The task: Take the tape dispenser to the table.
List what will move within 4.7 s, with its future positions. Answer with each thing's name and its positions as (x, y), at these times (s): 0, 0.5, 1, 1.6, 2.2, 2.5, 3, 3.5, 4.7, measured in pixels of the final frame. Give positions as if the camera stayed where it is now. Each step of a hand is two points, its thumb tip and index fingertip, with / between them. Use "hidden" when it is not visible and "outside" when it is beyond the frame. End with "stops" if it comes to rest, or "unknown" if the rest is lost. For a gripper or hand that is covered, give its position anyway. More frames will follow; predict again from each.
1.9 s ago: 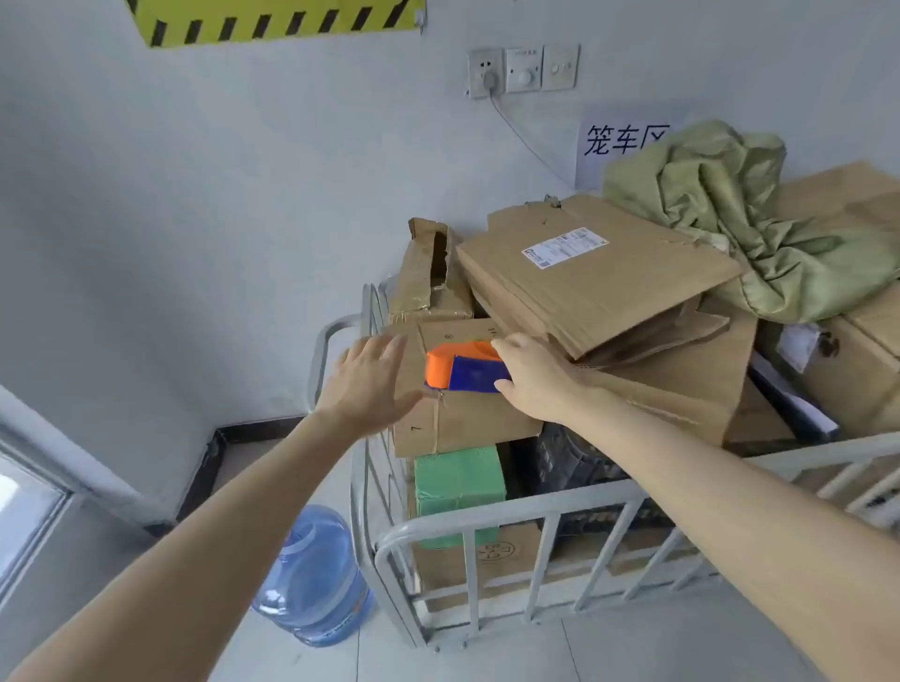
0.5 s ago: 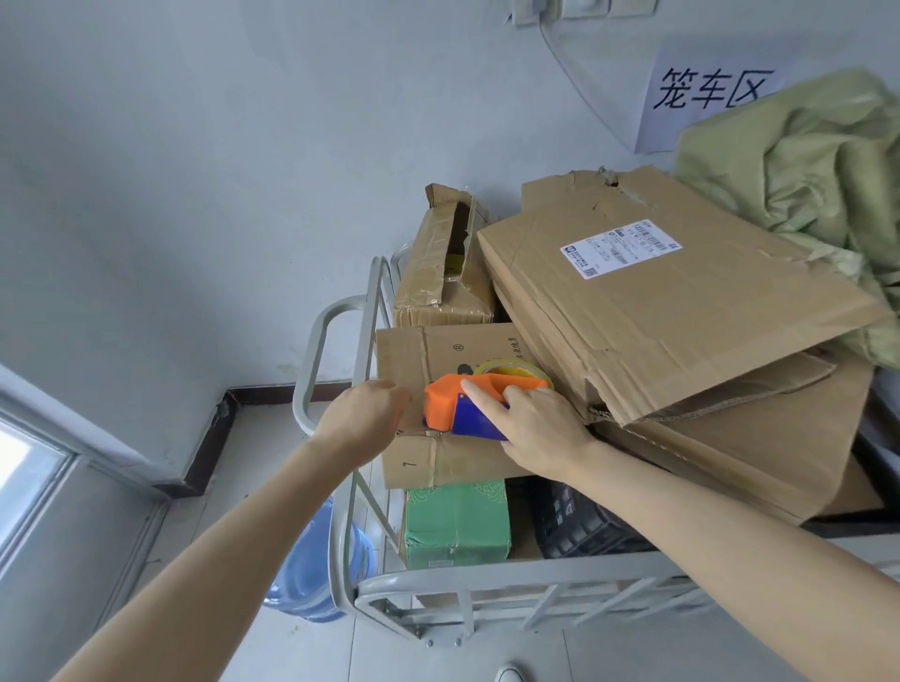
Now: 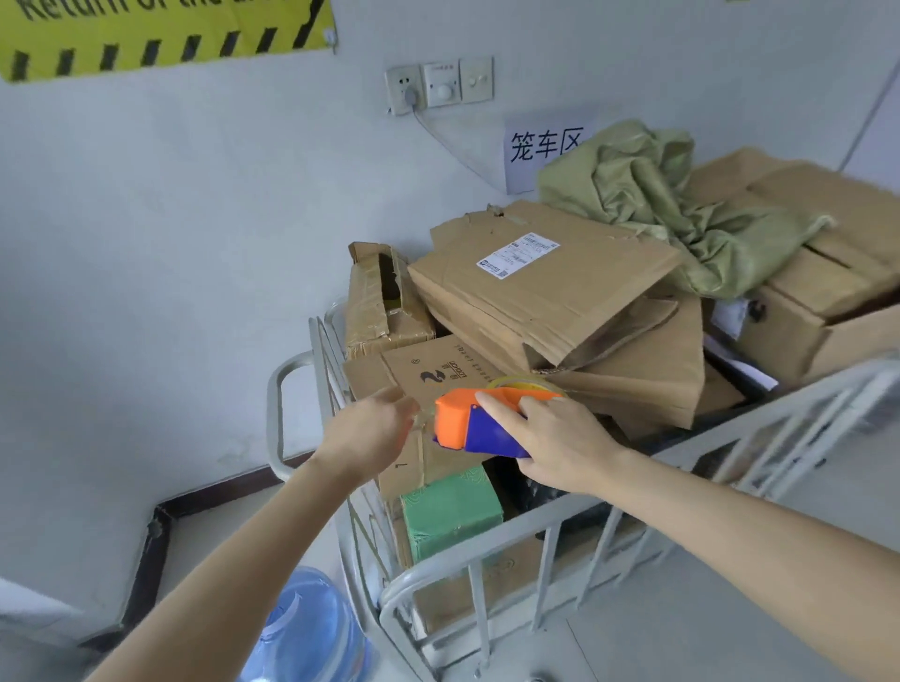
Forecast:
orange and blue tape dispenser: (489, 420) (829, 580) hidden hidden hidden hidden hidden hidden hidden
left hand: (402, 410)/(411, 412) (682, 503)/(666, 500) outside unknown
right hand: (530, 464)/(490, 394) outside/(838, 545) unknown

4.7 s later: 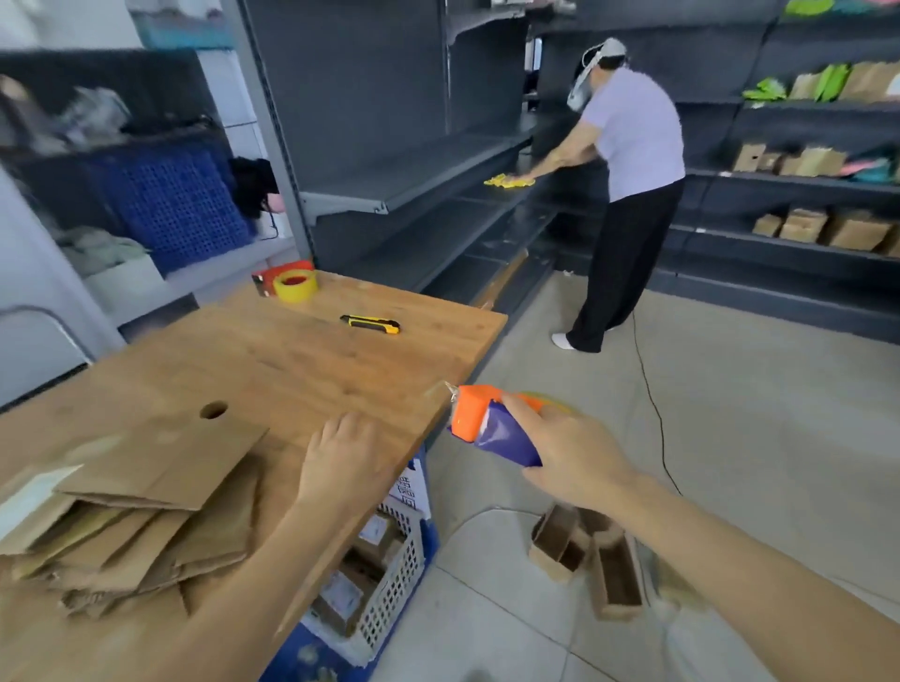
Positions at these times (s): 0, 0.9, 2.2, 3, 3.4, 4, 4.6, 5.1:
orange and blue tape dispenser: (502, 425) (401, 307) (341, 314) (356, 307) (354, 299) (327, 309) (363, 308) (345, 320)
strip of clear tape: hidden hidden hidden (287, 313) (290, 308) (331, 295) hidden hidden
left hand: (392, 460)/(372, 430) (347, 340)/(311, 323) (280, 339)/(285, 344) (234, 347)/(245, 350) (228, 346)/(235, 356) (349, 324)/(352, 309) (291, 342)/(281, 351) (308, 352)/(297, 357)
right hand: (519, 453)/(502, 379) (422, 311)/(390, 279) (359, 312)/(316, 288) (378, 306)/(336, 294) (380, 300)/(339, 290) (346, 314)/(322, 291) (361, 297)/(349, 306) (364, 332)/(334, 302)

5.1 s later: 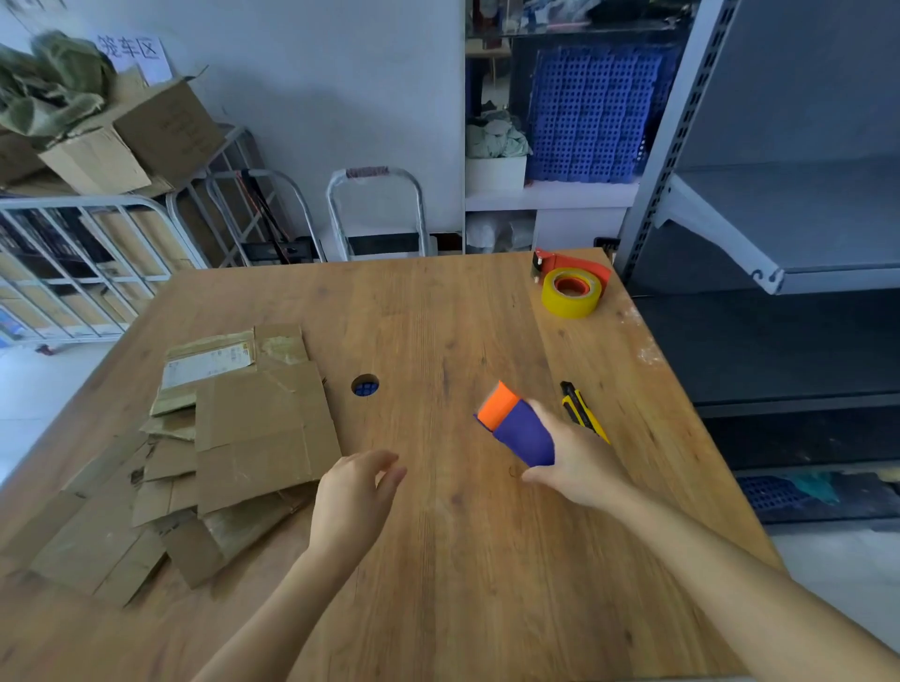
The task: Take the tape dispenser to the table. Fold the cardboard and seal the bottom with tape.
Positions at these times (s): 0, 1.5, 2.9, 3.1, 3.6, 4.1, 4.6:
orange and blue tape dispenser: (519, 426) (553, 464) stops
small brown cardboard box: (264, 436) (264, 436) (264, 436) (264, 436) (262, 432) (337, 418) (389, 407)
strip of clear tape: hidden (406, 512) outside outside outside stops
left hand: (400, 458)/(396, 446) (361, 473)/(353, 460) outside outside (192, 443)/(203, 427) (266, 427)/(270, 421) (332, 412)/(351, 404)
right hand: (518, 472)/(525, 393) (383, 486)/(380, 479) (170, 460)/(154, 467) (205, 444)/(198, 442) (290, 442)/(325, 428) (383, 433)/(401, 405) (449, 434)/(471, 397)

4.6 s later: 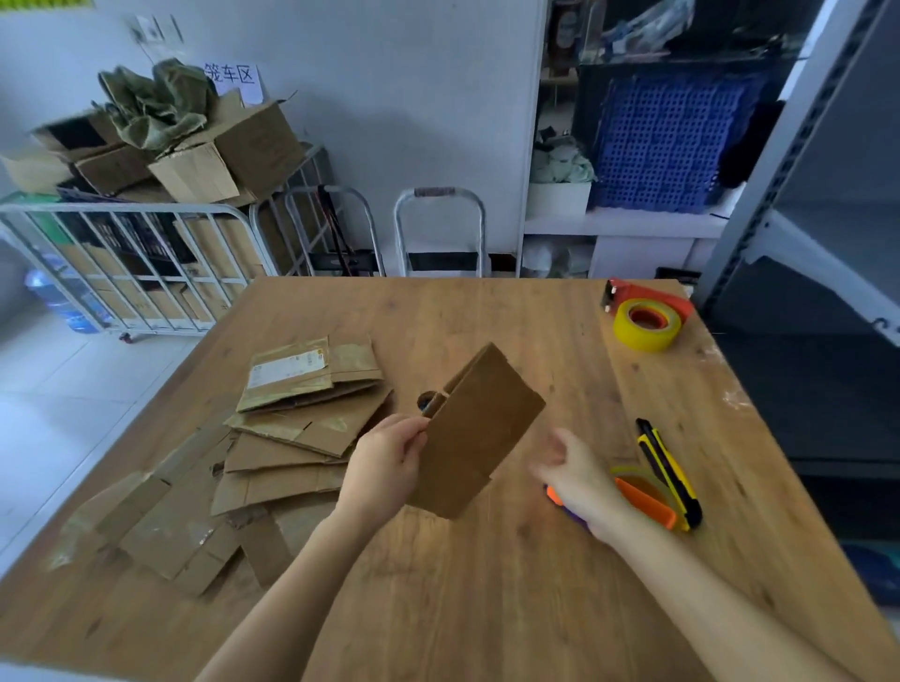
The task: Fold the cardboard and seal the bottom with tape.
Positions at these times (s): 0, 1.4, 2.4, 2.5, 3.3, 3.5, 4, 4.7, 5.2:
orange and blue tape dispenser: (630, 502) (630, 502) (630, 502) (630, 502) (630, 502) (630, 502) (606, 502) (594, 396) (529, 413)
small brown cardboard box: (471, 430) (466, 462) (474, 463) (474, 462) (482, 477) (483, 476) (491, 473) (486, 473) (475, 481)
left hand: (417, 430)/(435, 423) (412, 452)/(414, 418) (460, 446)/(465, 445) (458, 446)/(465, 443) (451, 468)/(458, 455) (455, 457)/(460, 458) (458, 459)/(469, 448) (460, 458)/(474, 447) (457, 442)/(474, 433)
right hand: (527, 464)/(549, 427) (540, 426)/(545, 458) (497, 485)/(509, 427) (494, 475)/(505, 437) (510, 466)/(518, 462) (512, 467)/(515, 452) (604, 534)/(609, 474) (596, 424)/(580, 391) (541, 430)/(507, 400)

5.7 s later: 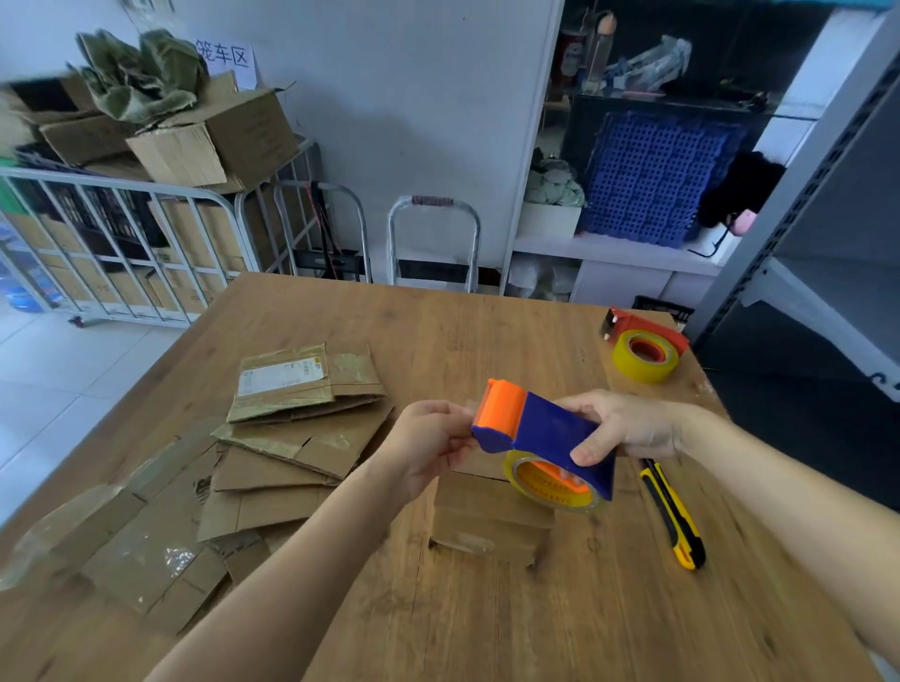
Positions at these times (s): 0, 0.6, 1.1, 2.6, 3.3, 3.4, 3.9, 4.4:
orange and blue tape dispenser: (546, 444) (522, 441) (524, 439) (535, 469) stops
small brown cardboard box: (492, 509) (492, 509) (492, 509) (492, 509) (501, 526) stops
left hand: (476, 423)/(479, 424) (434, 447)/(444, 446) (420, 452)/(419, 445) (425, 455)/(426, 468) (445, 472)/(439, 493) (447, 489)/(405, 506) (495, 529)/(478, 429) (485, 530)/(480, 426)
right hand: (571, 464)/(527, 429) (529, 437)/(505, 429) (532, 427)/(512, 423) (528, 463)/(523, 455) (523, 471)/(518, 460) (524, 471)/(516, 459) (520, 465)/(508, 439) (540, 468)/(498, 411)

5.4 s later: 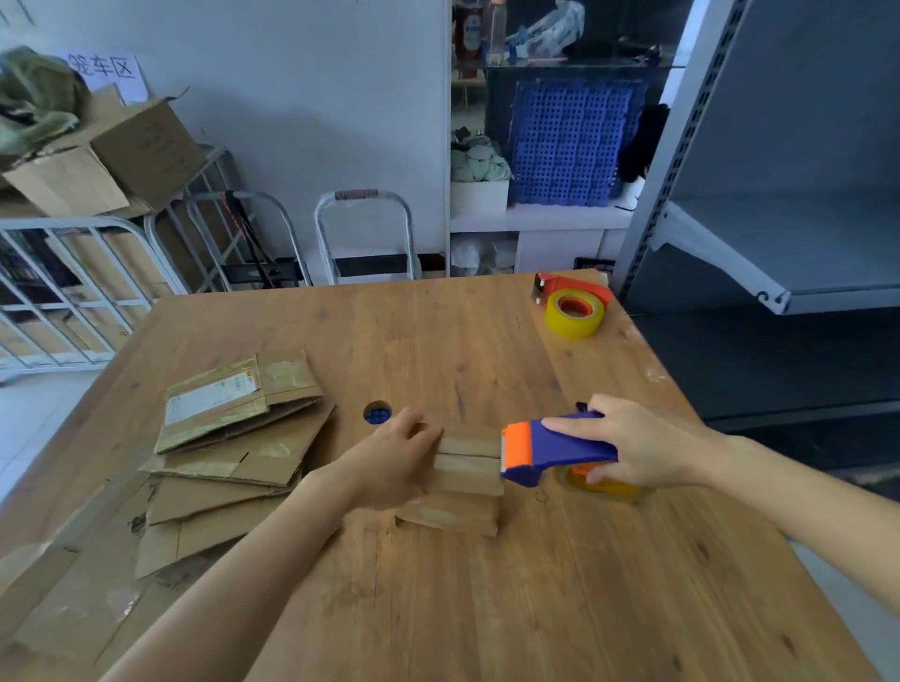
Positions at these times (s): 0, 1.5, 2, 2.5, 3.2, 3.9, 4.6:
orange and blue tape dispenser: (565, 451) (616, 487) (595, 484) (621, 524) (609, 516) (586, 514) (588, 546)
small brown cardboard box: (454, 481) (466, 485) (472, 482) (468, 481) (477, 482) (472, 492) (477, 424)
left hand: (423, 488)/(445, 422) (528, 459)/(499, 418) (524, 459)/(501, 429) (521, 463)/(499, 434) (526, 431)/(503, 418) (465, 469)/(427, 470) (418, 443)/(419, 428)
right hand: (576, 471)/(536, 403) (617, 519)/(589, 441) (587, 494)/(560, 445) (604, 513)/(586, 487) (590, 511)/(599, 454) (565, 542)/(585, 520) (538, 405)/(536, 434)

